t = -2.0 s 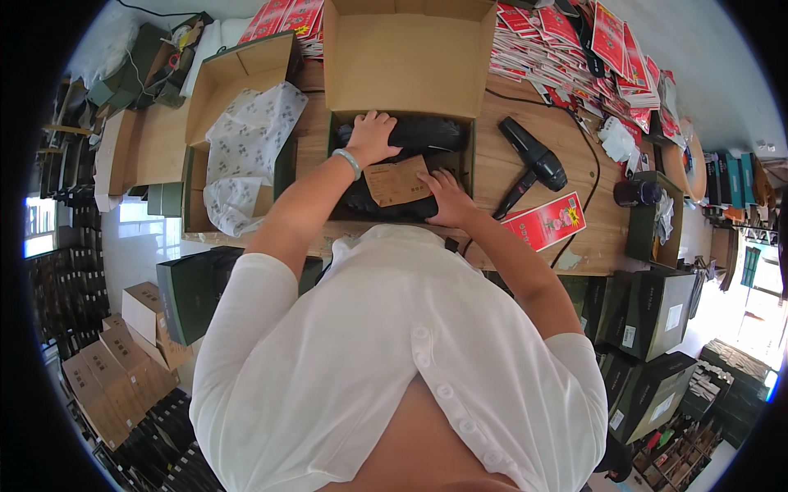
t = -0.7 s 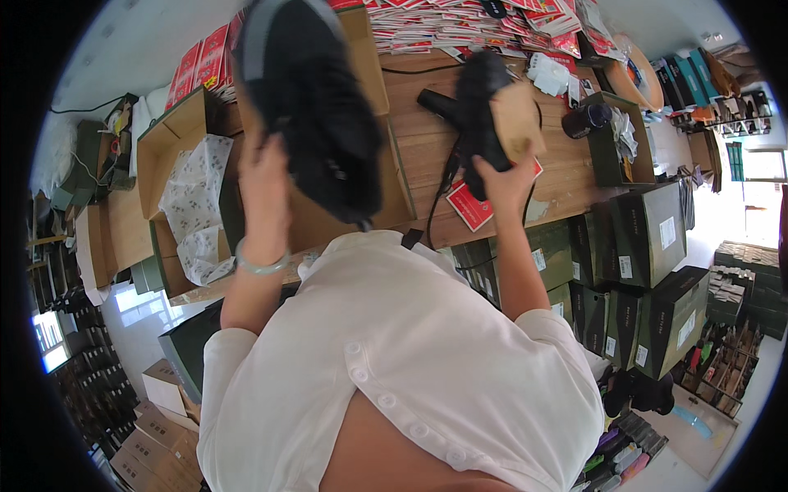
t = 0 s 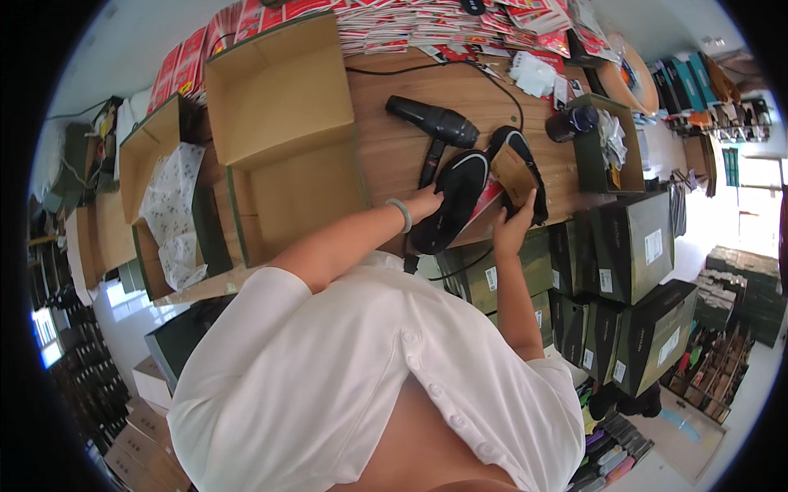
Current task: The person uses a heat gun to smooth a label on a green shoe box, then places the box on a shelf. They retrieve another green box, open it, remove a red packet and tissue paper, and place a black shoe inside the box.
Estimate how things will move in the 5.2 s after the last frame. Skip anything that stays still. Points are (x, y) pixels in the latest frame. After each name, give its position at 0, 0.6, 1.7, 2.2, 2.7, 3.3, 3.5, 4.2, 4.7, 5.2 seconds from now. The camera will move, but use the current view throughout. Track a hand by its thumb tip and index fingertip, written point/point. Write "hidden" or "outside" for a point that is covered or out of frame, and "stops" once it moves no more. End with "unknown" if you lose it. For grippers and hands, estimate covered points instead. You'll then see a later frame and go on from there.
black sneaker: (518, 175) (500, 174) stops
patterned white tissue paper: (172, 212) (172, 213) (209, 171) (299, 132) (312, 130) (309, 140) (310, 139) (309, 145) stops
left hand: (443, 193)/(438, 190) (202, 252)/(177, 249) (248, 285)/(239, 271) (362, 223)/(363, 234) (284, 187)/(258, 175) (280, 215)/(274, 213) (275, 211)/(266, 203) (302, 233)/(292, 193) (297, 196)/(272, 178) (294, 190)/(266, 170)
right hand: (504, 209)/(535, 191) (387, 176)/(402, 146) (254, 65)/(255, 63) (363, 49)/(371, 35) (335, 219)/(330, 178) (349, 235)/(330, 195) (347, 239)/(327, 198) (335, 211)/(336, 174) (344, 175)/(353, 154) (341, 184)/(352, 159)

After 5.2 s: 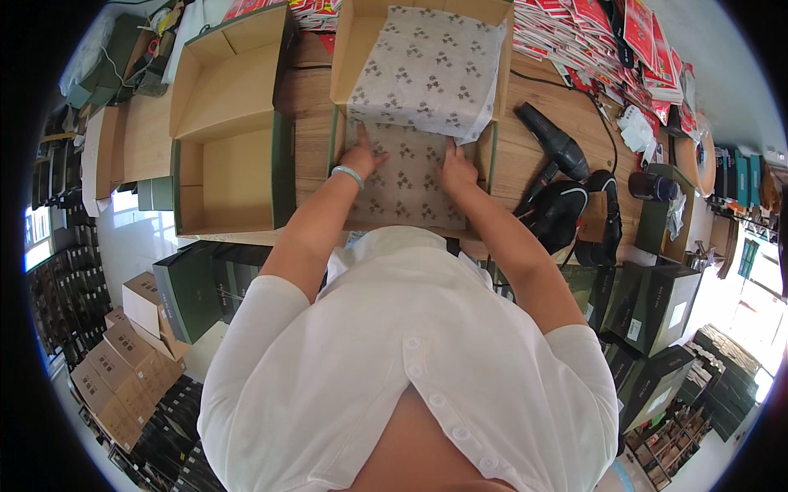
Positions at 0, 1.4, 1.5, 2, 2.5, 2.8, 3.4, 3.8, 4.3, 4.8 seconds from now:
patterned white tissue paper: (419, 117) (412, 123) (412, 122) (413, 120) (414, 114) (414, 114) (413, 117) (412, 115) (420, 117) (442, 119)
left hand: (387, 154)/(359, 122) (380, 91)/(365, 67) (396, 107)/(393, 72) (402, 116)/(407, 84) (403, 126)/(412, 95) (407, 122)/(419, 90) (377, 216)/(385, 166) (385, 193)/(382, 159) (381, 140)/(365, 123) (353, 202)/(356, 182)
right hand: (439, 165)/(456, 143) (433, 131)/(438, 101) (437, 131)/(445, 98) (462, 80)/(488, 72) (504, 42)/(508, 34) (450, 110)/(450, 77) (439, 213)/(434, 165) (435, 205)/(435, 165) (437, 152)/(449, 137) (553, 230)/(551, 228)

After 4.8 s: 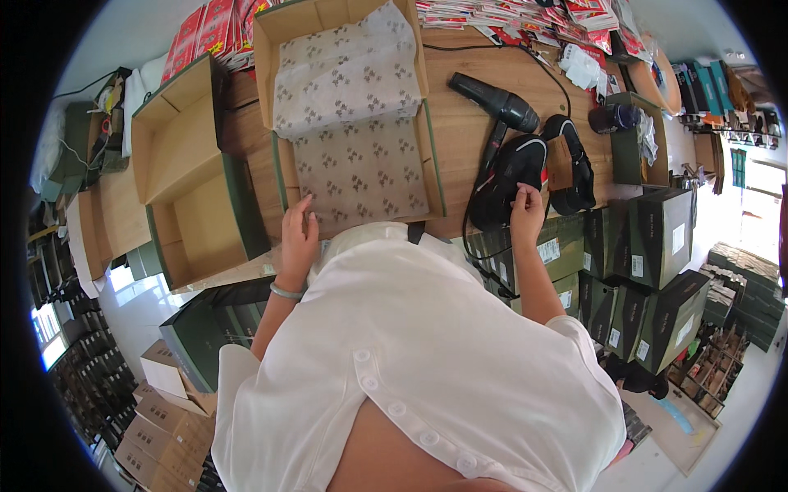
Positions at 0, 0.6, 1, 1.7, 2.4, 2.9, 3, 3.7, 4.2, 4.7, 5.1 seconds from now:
black sneaker: (508, 182) (522, 186) (411, 160) (281, 190) (308, 188) (300, 190) (301, 190) (302, 187) (299, 195) (303, 196) (316, 194)
left hand: (313, 215)/(311, 196) (325, 211)/(324, 197) (324, 209)/(313, 188) (302, 212)/(294, 172) (318, 215)/(316, 173) (314, 218)/(316, 170) (314, 218)/(316, 171) (316, 218)/(311, 174) (310, 220)/(309, 177) (317, 225)/(315, 176) (325, 221)/(323, 176)
right hand: (519, 187)/(516, 185) (525, 186)/(531, 193) (478, 176)/(482, 165) (355, 245)/(369, 222) (364, 271)/(357, 230) (356, 262)/(347, 217) (361, 257)/(358, 221) (351, 265)/(343, 216) (341, 271)/(336, 207) (356, 270)/(356, 204) (365, 266)/(359, 218)

